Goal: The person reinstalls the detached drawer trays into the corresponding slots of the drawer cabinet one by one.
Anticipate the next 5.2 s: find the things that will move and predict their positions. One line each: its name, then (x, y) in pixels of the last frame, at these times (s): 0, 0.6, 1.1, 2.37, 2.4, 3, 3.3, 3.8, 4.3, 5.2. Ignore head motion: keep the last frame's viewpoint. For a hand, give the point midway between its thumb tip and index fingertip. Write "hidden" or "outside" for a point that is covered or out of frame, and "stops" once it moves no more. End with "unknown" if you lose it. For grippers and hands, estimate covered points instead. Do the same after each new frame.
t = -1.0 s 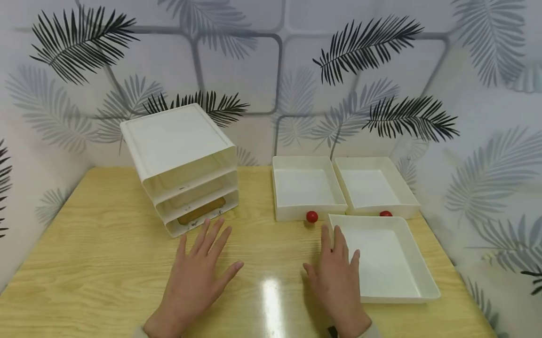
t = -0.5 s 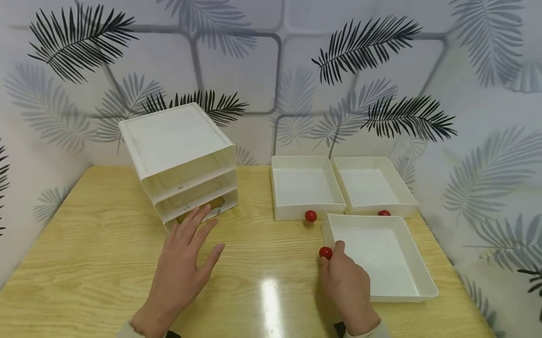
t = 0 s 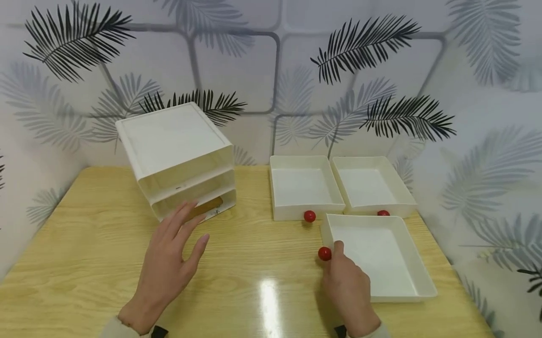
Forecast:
white drawer tray with red knob: (377, 259) (377, 259) (377, 259) (377, 259) (377, 259) (377, 260) (377, 261) (382, 252) (376, 235) (326, 203)
left hand: (214, 220) (204, 199) (190, 184) (170, 163) stops
right hand: (329, 249) (328, 250) (327, 249) (326, 250) (326, 250) (328, 254) (328, 252) (333, 248) (332, 242) (318, 237)

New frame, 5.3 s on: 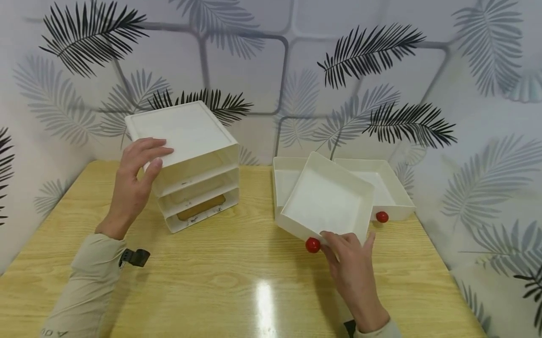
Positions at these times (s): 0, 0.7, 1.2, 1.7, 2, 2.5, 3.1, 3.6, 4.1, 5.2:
white drawer tray with red knob: (327, 203) (312, 202) (302, 205) (286, 212) (278, 216) (261, 224) (246, 234) (238, 240) (233, 243) (223, 242)
right hand: (318, 237) (313, 239) (307, 241) (295, 246) (289, 250) (278, 258) (270, 267) (266, 271) (262, 269) (255, 265)

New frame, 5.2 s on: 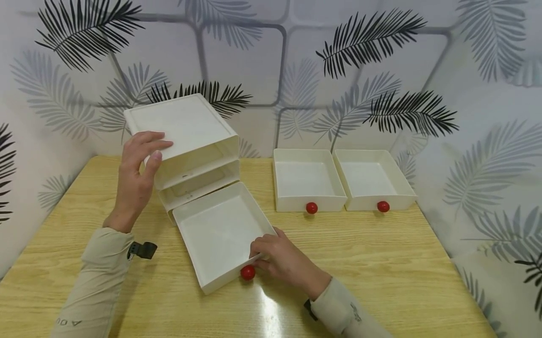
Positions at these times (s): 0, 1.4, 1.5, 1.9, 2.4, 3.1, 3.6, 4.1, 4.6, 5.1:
white drawer tray with red knob: (224, 235) (216, 227) (216, 226) (214, 224) (213, 223) (211, 220) (211, 217) (212, 216) (210, 213) (209, 209)
right hand: (257, 257) (248, 243) (248, 241) (248, 225) (252, 219) (251, 215) (251, 213) (251, 212) (249, 210) (249, 207)

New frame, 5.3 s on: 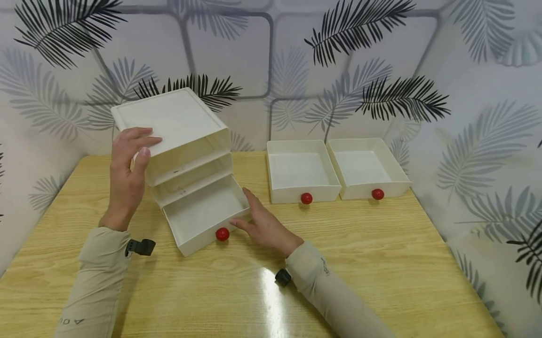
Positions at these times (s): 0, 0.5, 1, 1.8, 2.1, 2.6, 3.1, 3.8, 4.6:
white drawer tray with red knob: (202, 205) (202, 204) (200, 201) (198, 199) (197, 198) stops

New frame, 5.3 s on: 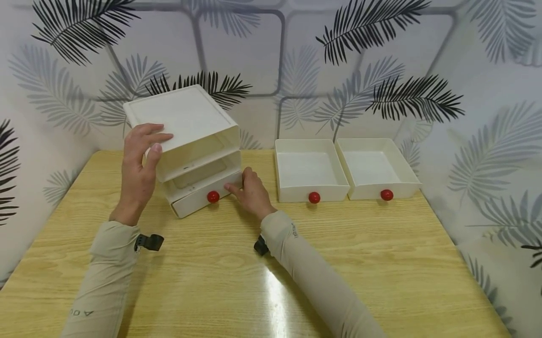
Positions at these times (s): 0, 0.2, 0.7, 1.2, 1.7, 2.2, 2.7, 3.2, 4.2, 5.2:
right hand: (237, 182) (237, 183) (237, 182) (238, 183) (244, 185) (249, 182) (272, 178) (292, 181) (307, 188) (303, 190)

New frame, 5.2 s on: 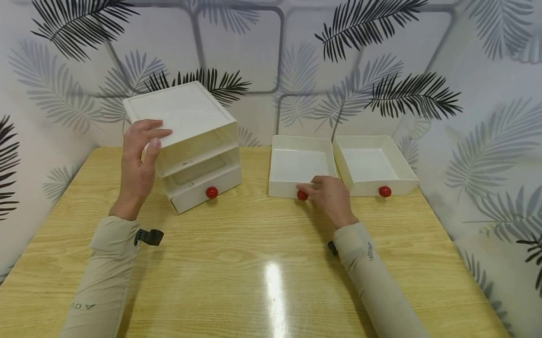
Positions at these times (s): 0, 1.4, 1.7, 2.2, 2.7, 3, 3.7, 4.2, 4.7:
white drawer tray with red knob: (302, 166) (296, 169) (292, 169) (287, 171) (283, 175) (281, 177) (282, 181) (285, 185) (285, 185)
right hand: (302, 187) (299, 188) (296, 190) (295, 196) (293, 201) (293, 203) (294, 209) (299, 212) (300, 213)

